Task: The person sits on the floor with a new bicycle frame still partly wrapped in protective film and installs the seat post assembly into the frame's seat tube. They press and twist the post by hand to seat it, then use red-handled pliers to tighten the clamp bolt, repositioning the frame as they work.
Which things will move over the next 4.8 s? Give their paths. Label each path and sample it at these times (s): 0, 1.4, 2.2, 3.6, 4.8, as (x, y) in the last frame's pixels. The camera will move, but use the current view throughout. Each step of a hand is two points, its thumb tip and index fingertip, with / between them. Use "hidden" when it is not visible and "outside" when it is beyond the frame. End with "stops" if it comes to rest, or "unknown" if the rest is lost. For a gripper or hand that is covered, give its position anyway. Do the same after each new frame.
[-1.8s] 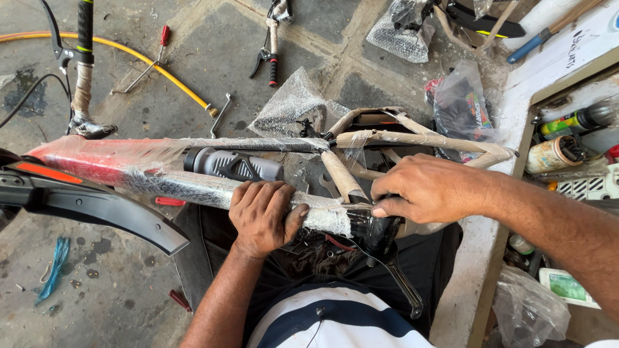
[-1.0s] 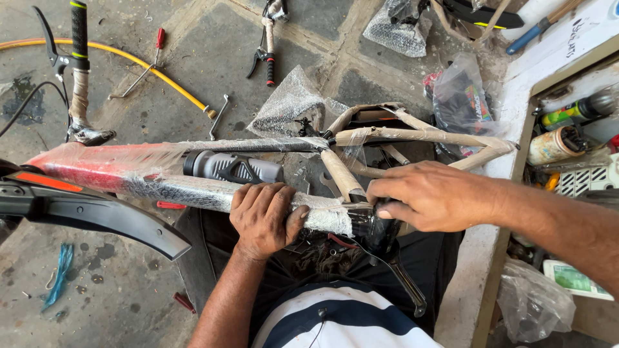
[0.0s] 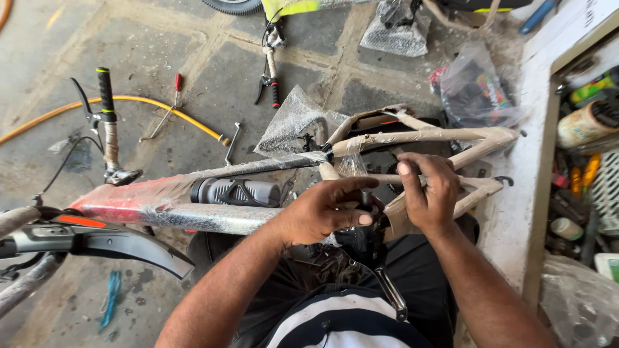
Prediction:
red and black bicycle frame wrapped in film: (266, 208) (286, 220) (285, 222) (281, 220) (260, 209)
left hand: (372, 220)/(378, 185) (372, 228)/(363, 209) (374, 230)/(359, 209) (365, 209)/(363, 182) (319, 208)/(304, 204)
right hand: (404, 161)/(404, 154) (400, 166)/(396, 161) (400, 166)/(397, 160) (400, 167)/(401, 158) (369, 228)/(377, 206)

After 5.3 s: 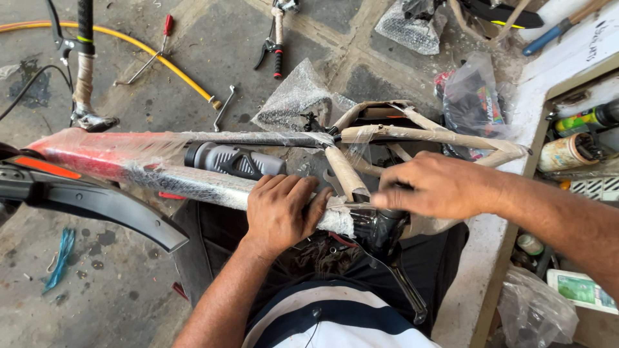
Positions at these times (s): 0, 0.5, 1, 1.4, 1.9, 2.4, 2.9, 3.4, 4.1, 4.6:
right hand: (370, 207)/(391, 199) (387, 222)/(378, 208) (381, 218)/(386, 204) (389, 214)/(395, 201) (397, 218)/(389, 199) (396, 220)/(373, 203) (376, 217)/(402, 202) (389, 217)/(393, 202) (384, 214)/(399, 201) (383, 223)/(368, 195)

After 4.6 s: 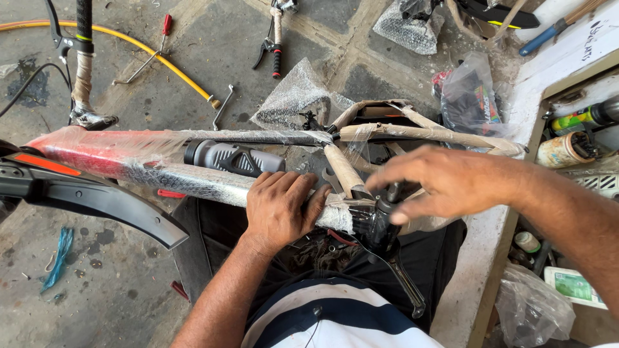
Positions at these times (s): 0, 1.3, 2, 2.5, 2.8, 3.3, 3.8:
right hand: (382, 219)/(367, 192) (387, 218)/(372, 201) (384, 218)/(378, 200) (392, 218)/(371, 201) (378, 213)/(383, 194) (379, 218)/(371, 196) (385, 215)/(396, 200)

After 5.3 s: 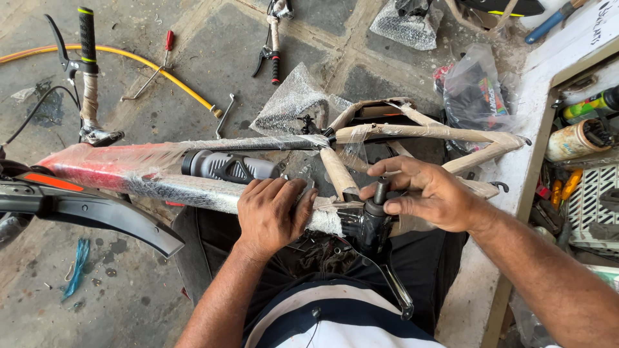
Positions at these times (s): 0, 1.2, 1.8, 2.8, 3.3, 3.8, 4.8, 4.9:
red and black bicycle frame wrapped in film: (266, 189) (270, 190) (272, 188) (281, 138) (271, 141) (285, 140) (257, 195) (266, 203)
black threaded bottom bracket cup: (377, 206) (376, 209) (376, 207) (379, 216) (381, 221) stops
red-handled slip-joint pliers: hidden hidden hidden hidden hidden hidden (558, 263) (583, 284)
left hand: (313, 193)/(302, 187) (311, 192)/(301, 186) (310, 190)/(300, 185) (259, 102)/(260, 115) (245, 115)/(242, 125) (259, 107)/(258, 117) (308, 181)/(298, 177) (307, 185)/(298, 182)
right hand: (386, 212)/(374, 180) (377, 215)/(374, 176) (382, 213)/(368, 179) (388, 254)/(393, 233) (319, 260)/(321, 244) (359, 248)/(374, 234) (560, 266)/(565, 247) (584, 278)/(584, 257)

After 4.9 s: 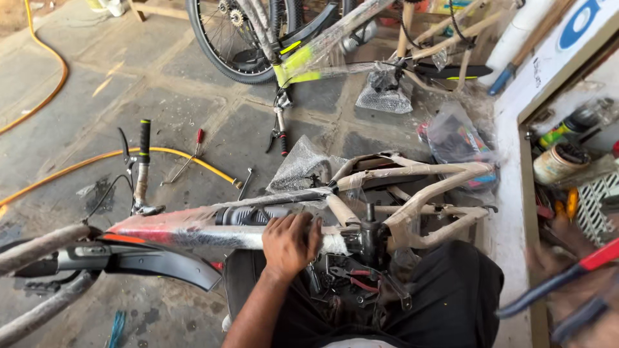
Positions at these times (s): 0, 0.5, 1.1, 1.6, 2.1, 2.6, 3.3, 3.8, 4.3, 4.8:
black threaded bottom bracket cup: (371, 226) (371, 226) hidden hidden hidden hidden (386, 241) (384, 240) (387, 248) (379, 239)
red-handled slip-joint pliers: (580, 276) (495, 252) (399, 183) (400, 182) (394, 179) (422, 206) (436, 239) (442, 251) (442, 249) (440, 260)
left hand: (318, 221)/(310, 219) (318, 225)/(312, 222) (406, 206)/(407, 205) (396, 205)/(403, 193) (386, 195)/(392, 198) (420, 223)/(426, 203) (381, 257)/(365, 214) (382, 259)/(368, 221) stops
right hand: (579, 270)/(572, 250) (475, 288)/(456, 268) (410, 252)/(393, 243) (438, 229)/(425, 200) (426, 226)/(417, 200) (422, 277)/(422, 284) (470, 260)/(459, 237) (479, 275)/(491, 257) (475, 270)/(480, 239) (479, 291)/(489, 258)

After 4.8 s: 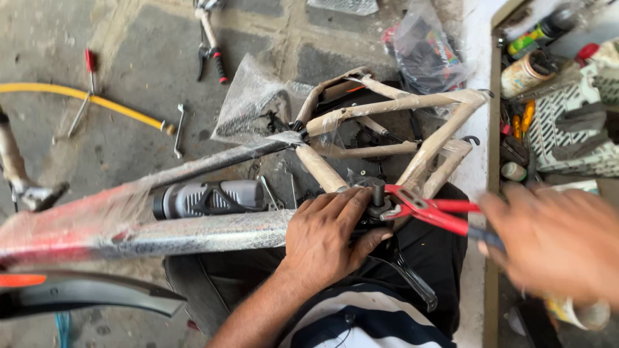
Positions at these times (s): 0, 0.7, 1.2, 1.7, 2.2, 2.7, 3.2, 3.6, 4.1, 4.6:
red-handled slip-joint pliers: (437, 213) (422, 190) (422, 192) (429, 205) (430, 214) (427, 217) (427, 213) (427, 212) (426, 215) (439, 191)
right hand: (485, 247)/(490, 207) (443, 209)/(435, 166) (451, 211)/(443, 178) (447, 229)/(460, 200) (461, 225)/(471, 210) (461, 238)/(479, 216) (458, 239)/(474, 211) (462, 233)/(477, 212) (449, 250)/(473, 225) (488, 221)/(481, 172)

